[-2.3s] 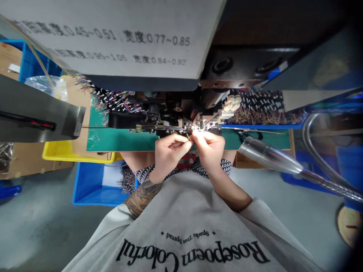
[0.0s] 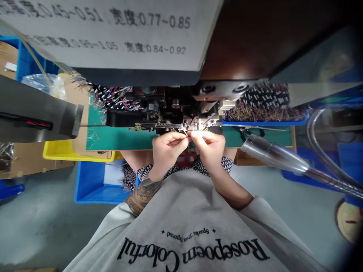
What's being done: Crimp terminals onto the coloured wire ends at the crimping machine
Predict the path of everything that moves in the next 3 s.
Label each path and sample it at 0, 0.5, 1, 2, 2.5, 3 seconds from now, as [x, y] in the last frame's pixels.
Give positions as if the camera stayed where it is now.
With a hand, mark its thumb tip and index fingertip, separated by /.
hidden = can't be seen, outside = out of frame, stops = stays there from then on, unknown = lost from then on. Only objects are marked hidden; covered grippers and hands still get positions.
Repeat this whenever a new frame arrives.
right hand: [192, 133]/[187, 138] [191, 136]/[187, 137] [195, 130]/[198, 147] [195, 127]/[197, 144] [195, 131]/[193, 142] [194, 130]/[192, 143]

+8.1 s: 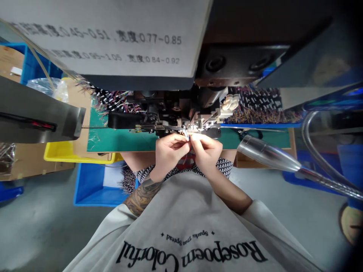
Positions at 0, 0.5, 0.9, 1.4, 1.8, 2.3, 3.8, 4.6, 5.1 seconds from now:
right hand: [193, 136]/[186, 136] [192, 131]/[187, 141] [189, 135]/[185, 139] [192, 130]/[189, 141] [191, 134]/[188, 143] [193, 131]/[189, 143] [190, 132]/[187, 141] [192, 131]/[191, 144] [191, 133]/[192, 146]

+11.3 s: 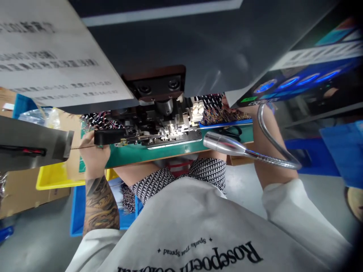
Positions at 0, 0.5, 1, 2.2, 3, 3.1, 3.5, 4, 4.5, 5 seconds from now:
short black cable with coloured wire ends: hidden [142, 158] [167, 154] [171, 144] [169, 141] [169, 141] [168, 142] [167, 141] [168, 141] [170, 141]

